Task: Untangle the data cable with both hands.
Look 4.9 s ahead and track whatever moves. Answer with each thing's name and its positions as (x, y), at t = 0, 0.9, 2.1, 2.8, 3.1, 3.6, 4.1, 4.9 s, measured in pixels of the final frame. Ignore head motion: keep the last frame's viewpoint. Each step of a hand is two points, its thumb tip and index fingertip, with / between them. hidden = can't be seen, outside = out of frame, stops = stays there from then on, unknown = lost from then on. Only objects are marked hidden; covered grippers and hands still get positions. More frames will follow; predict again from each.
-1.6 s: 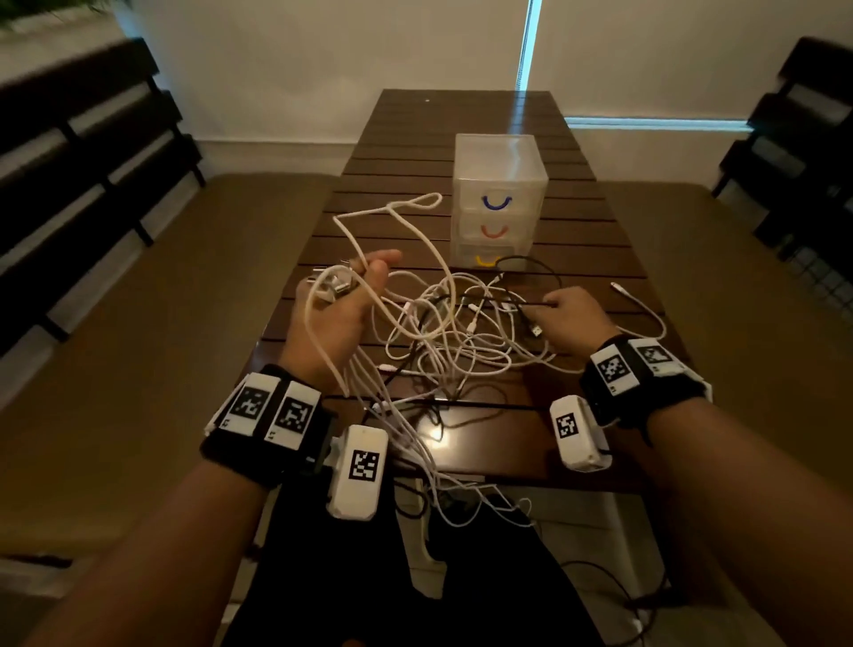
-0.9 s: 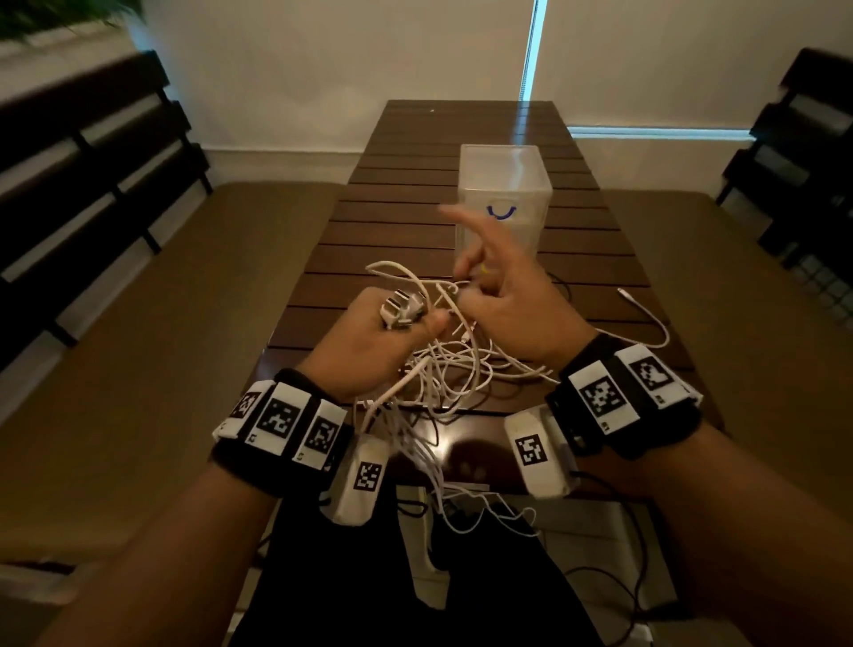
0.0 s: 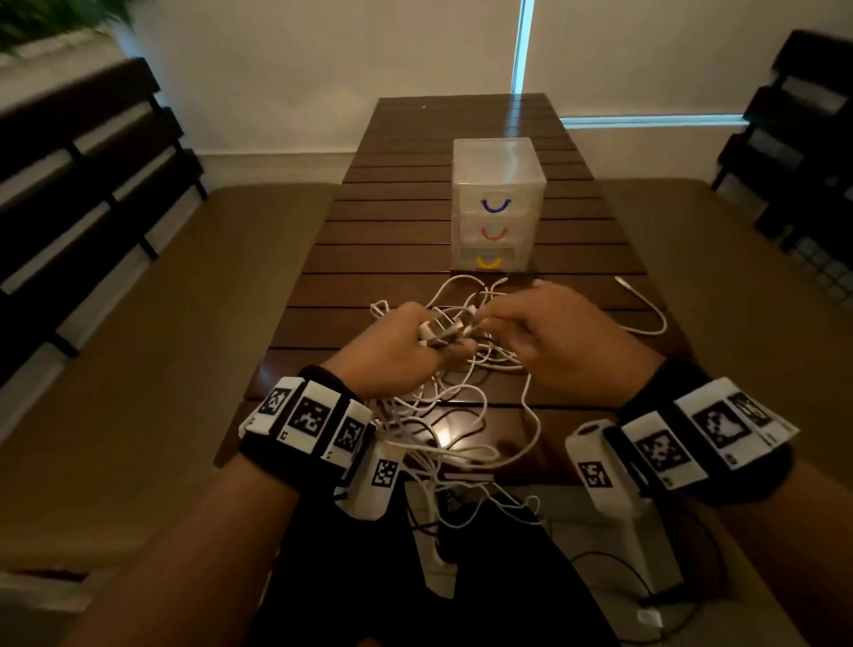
bunch of white USB cables: (437, 340) (639, 356) (739, 420) (742, 409) (607, 496) (505, 460) (426, 433) (419, 400)
black USB cable: (519, 308) (519, 308) (519, 308) (519, 308) (519, 308) (519, 308) (508, 336) (470, 285)
left hand: (476, 344)/(462, 362) (750, 323)/(772, 379) outside (793, 407)/(799, 461) (628, 380)/(648, 391) unknown
right hand: (477, 325)/(465, 322) (638, 569)/(613, 530) (680, 571)/(693, 603) (794, 372)/(758, 392) (619, 342)/(594, 338) (403, 338)/(406, 340) (528, 346)/(524, 340) (487, 265)/(497, 257)

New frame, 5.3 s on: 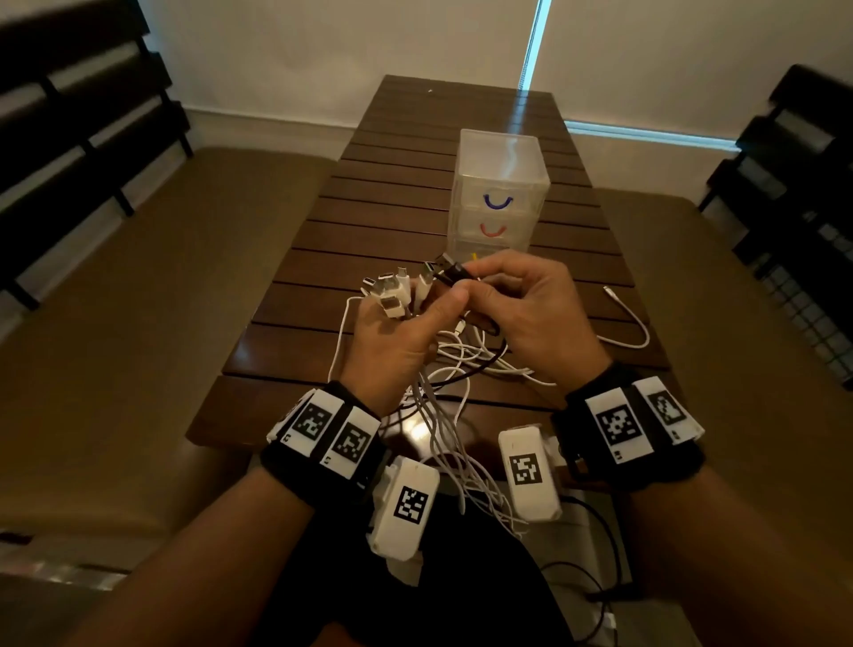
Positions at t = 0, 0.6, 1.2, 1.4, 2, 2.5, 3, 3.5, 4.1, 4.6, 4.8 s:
bunch of white USB cables: (420, 387) (420, 386) (456, 401) (443, 395) (491, 488) (468, 472) (450, 472) (454, 488) (460, 485) (480, 493) (504, 498)
black USB cable: (486, 334) (486, 368) (570, 340) (667, 316) (531, 407) (451, 391) (442, 383) (451, 410) (492, 419) (591, 409) (581, 433)
tangle of white cables: (467, 350) (467, 350) (467, 350) (467, 350) (467, 350) (467, 350) (467, 350) (450, 335) (455, 327) stops
white data cable: hidden hidden hidden hidden hidden hidden (551, 430) (541, 246) (517, 285) stops
left hand: (460, 293)/(461, 299) (446, 291)/(462, 300) (510, 312)/(529, 329) (483, 276)/(480, 317) (520, 446)/(523, 432) (490, 399)/(477, 412) (483, 392)/(482, 397) (485, 419)/(485, 416) (499, 406)/(497, 395) (527, 410)/(523, 414) (583, 434)/(561, 439)
right hand: (460, 284)/(454, 271) (471, 332)/(456, 279) (604, 322)/(592, 315) (703, 340)/(693, 335) (540, 348)/(528, 347) (500, 531)/(494, 475) (539, 372)/(546, 394) (551, 124)/(532, 132) (489, 404)/(488, 414) (642, 366)/(635, 367) (601, 431)/(578, 412)

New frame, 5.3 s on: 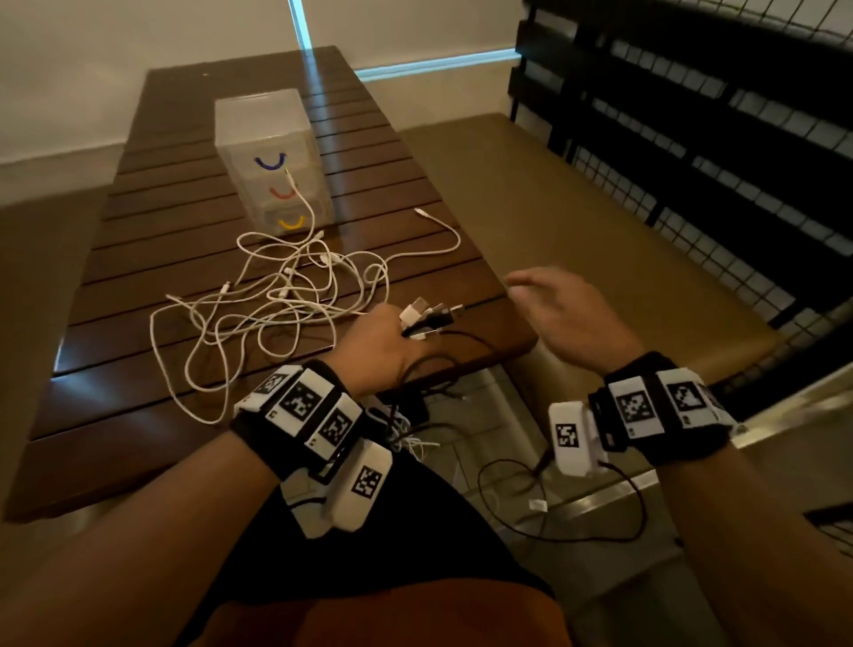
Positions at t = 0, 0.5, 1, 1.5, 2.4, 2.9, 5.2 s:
bunch of white USB cables: (416, 320) (456, 339) (458, 309) (493, 313) (474, 382) (488, 371) (271, 424)
black USB cable: (446, 354) (493, 389) (471, 385) (512, 365) (515, 387) (513, 387) (237, 401)
left hand: (451, 340)/(420, 353) (484, 362)/(466, 379) (470, 327)/(485, 332) (516, 315)/(525, 337) (487, 277)/(493, 302) (507, 251)/(513, 277) (265, 342)/(256, 315)
right hand: (517, 287)/(502, 285) (528, 340)/(516, 327) (562, 415)/(568, 388) (519, 358)/(512, 318) (547, 361)/(545, 351) (522, 406)/(512, 409) (95, 284)/(130, 346)

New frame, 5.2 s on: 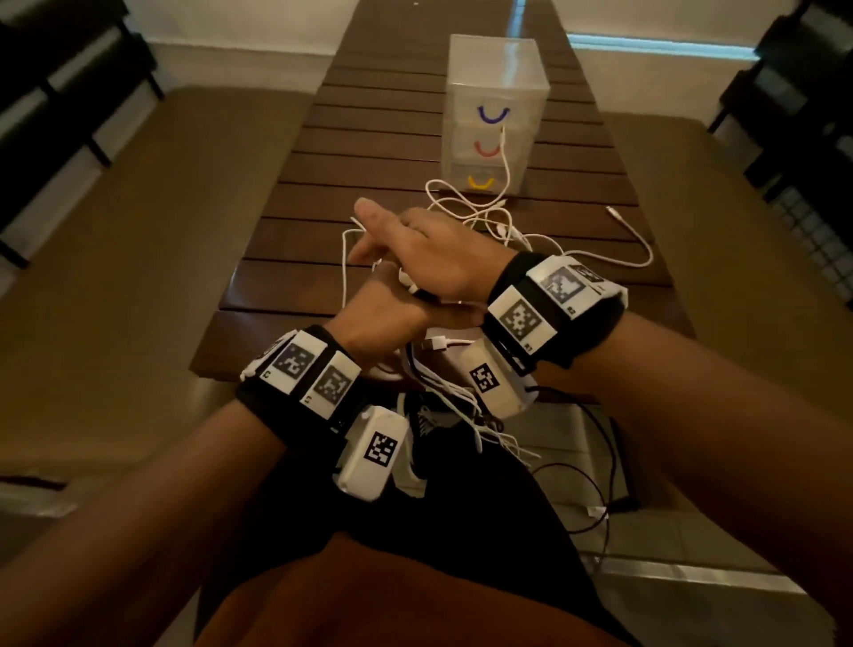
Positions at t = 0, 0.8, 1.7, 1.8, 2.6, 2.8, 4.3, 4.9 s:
bunch of white USB cables: (440, 384) (405, 368) (424, 367) (420, 359) (443, 360) (441, 349) (477, 366) (606, 389)
black USB cable: (416, 350) (396, 349) (423, 354) (414, 346) (425, 325) (427, 325) (469, 361) (594, 399)
tangle of white cables: (486, 224) (486, 224) (486, 224) (486, 224) (484, 244) (497, 250) (453, 261) (453, 261)
white data cable: (500, 200) (474, 266) (445, 288) (453, 296) (523, 196) (578, 168) (635, 264) (698, 363)
left hand: (466, 305)/(457, 272) (435, 255)/(409, 274) (432, 251)/(440, 279) (412, 234)/(421, 256) (473, 258)/(480, 250) (468, 236)/(467, 239) (543, 285)/(522, 314) (691, 337)/(689, 348)
right hand: (358, 198)/(350, 264) (468, 285)/(468, 296) (421, 312)/(435, 321) (437, 320)/(454, 325) (493, 186)/(475, 163) (594, 169)/(579, 143) (663, 248)/(647, 240) (789, 400)/(765, 393)

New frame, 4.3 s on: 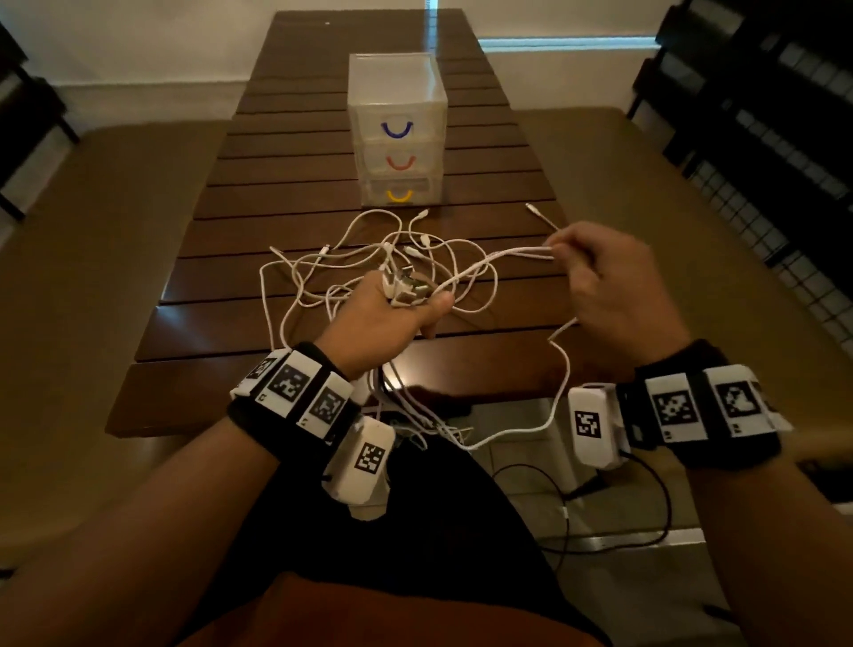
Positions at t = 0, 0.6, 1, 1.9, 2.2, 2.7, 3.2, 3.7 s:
bunch of white USB cables: (396, 384) (522, 387) (582, 408) (565, 407) (584, 415) (583, 417) (598, 408) (626, 406)
black USB cable: (386, 380) (511, 399) (573, 413) (592, 426) (622, 434) (579, 437) (592, 420) hidden
white data cable: (540, 260) (624, 345) (643, 368) (611, 436) (608, 445) (610, 450) hidden hidden
left hand: (448, 294)/(433, 325) (592, 325)/(589, 336) (646, 332)/(651, 324) (663, 334)/(680, 363) (698, 328)/(722, 356) (664, 368)/(693, 379) (661, 328)/(686, 349) (733, 307)/(777, 339)
right hand: (553, 244)/(538, 238) (701, 366)/(682, 363) (633, 378)/(637, 329) (603, 448)/(589, 433) (589, 447)/(569, 415) (617, 448)/(603, 451) (623, 407)/(613, 392) (565, 415)/(566, 441)

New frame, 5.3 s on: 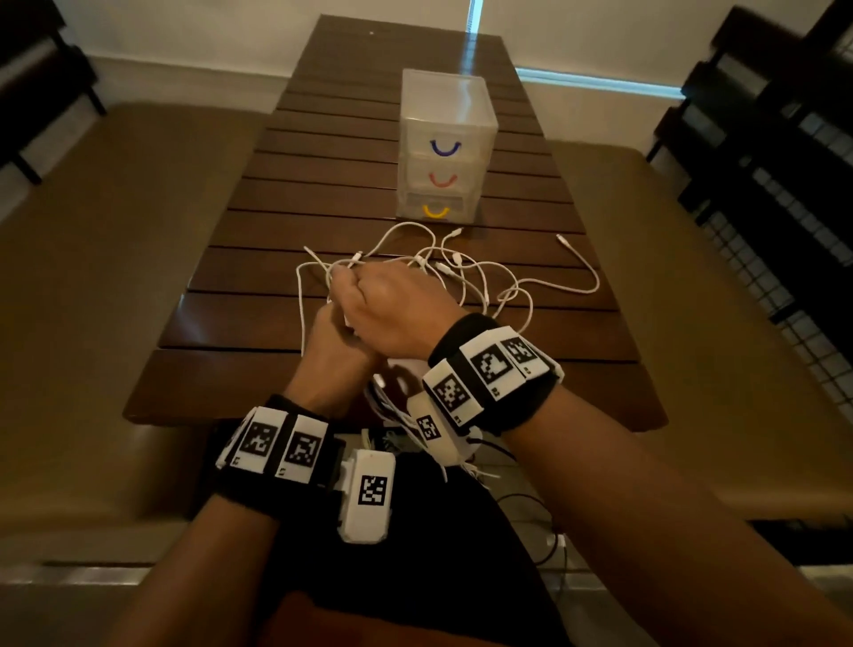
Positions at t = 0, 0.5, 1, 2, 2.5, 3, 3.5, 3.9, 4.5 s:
bunch of white USB cables: hidden (379, 396) (373, 397) (375, 397) (380, 399) (373, 384) (379, 356) (367, 365) (393, 354)
black USB cable: hidden (379, 402) (373, 403) (386, 414) (384, 405) (380, 383) (375, 350) (381, 376) (396, 361)
tangle of white cables: (440, 269) (400, 274) (392, 277) (391, 269) (404, 280) (431, 263) (428, 289) (419, 281) (433, 255)
right hand: (334, 265)/(350, 315) (436, 266)/(420, 271) (424, 287)/(413, 289) (435, 182)/(436, 178) (434, 263)/(411, 249) (381, 305)/(385, 299) (409, 295)/(425, 293) (417, 239)/(409, 233) (432, 190)/(428, 170)

